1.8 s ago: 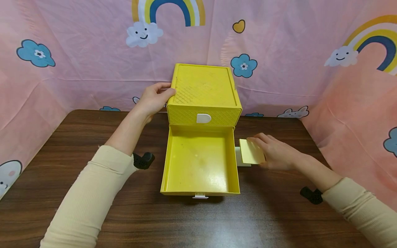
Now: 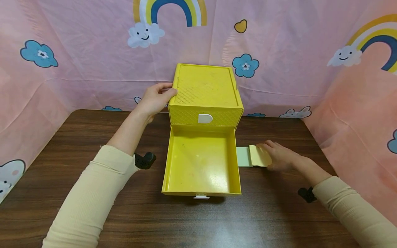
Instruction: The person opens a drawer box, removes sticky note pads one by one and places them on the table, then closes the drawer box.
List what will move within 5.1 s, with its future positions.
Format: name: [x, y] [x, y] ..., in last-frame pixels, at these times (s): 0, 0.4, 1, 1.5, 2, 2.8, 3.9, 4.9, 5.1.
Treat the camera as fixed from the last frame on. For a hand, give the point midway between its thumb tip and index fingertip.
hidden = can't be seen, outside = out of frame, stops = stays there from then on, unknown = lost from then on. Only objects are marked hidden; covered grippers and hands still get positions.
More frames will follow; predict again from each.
right hand: [256, 155] [257, 156] [257, 158] [256, 158] [255, 157] [254, 158] [253, 153] [254, 143] [253, 143]

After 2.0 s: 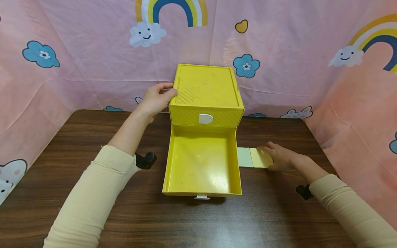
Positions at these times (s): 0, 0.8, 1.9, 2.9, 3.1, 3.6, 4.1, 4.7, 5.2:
right hand: [256, 157] [255, 158] [254, 154] [255, 144] [254, 143] [249, 144] [241, 148] [224, 162] [210, 176]

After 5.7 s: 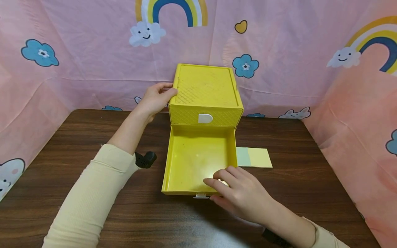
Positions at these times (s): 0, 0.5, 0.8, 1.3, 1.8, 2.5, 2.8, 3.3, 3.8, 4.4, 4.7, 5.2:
yellow plastic drawer with white handle: [202, 163] [202, 163] [202, 163] [202, 163] [202, 163] [202, 163] [202, 163] [203, 161] [203, 158] [203, 154] [203, 153] [203, 150]
right hand: [202, 188] [194, 200] [193, 201] [194, 197] [195, 197] [196, 196] [195, 196] [198, 193] [199, 185] [199, 176] [198, 173] [197, 167]

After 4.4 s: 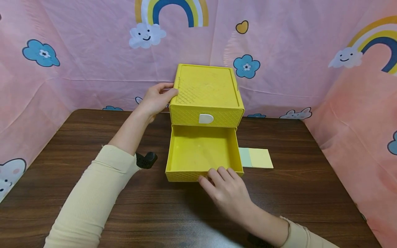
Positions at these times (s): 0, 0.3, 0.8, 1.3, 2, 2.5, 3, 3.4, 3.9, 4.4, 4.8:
yellow plastic drawer with white handle: [204, 154] [204, 153] [204, 150] [204, 148] [204, 145] [204, 143] [204, 140] [204, 139] [204, 137] stops
right hand: [200, 177] [199, 173] [198, 168] [197, 163] [196, 157] [195, 152] [195, 148] [196, 143] [196, 138] [195, 135] [196, 133]

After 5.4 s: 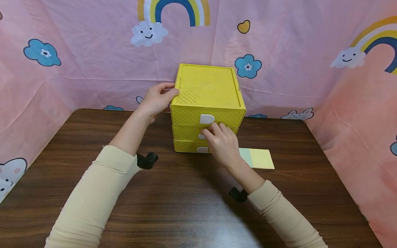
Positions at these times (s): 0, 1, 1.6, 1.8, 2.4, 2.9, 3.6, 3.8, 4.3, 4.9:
right hand: [196, 132] [198, 135] [200, 140] [201, 143] [200, 148] [197, 149] [197, 150] [197, 150] [198, 151] [200, 152]

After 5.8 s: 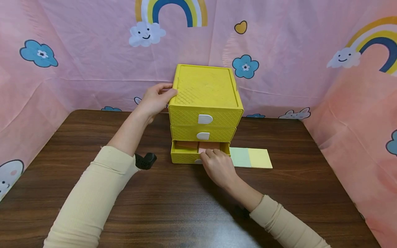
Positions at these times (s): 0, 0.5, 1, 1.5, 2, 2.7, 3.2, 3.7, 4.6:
yellow plastic drawer with white handle: [200, 153] [200, 155] [200, 157] [200, 159] [200, 161] [200, 165] [200, 167] [199, 169] [199, 172]
right hand: [199, 158] [199, 161] [199, 165] [199, 170] [198, 175] [196, 184] [197, 190] [197, 195] [195, 200]

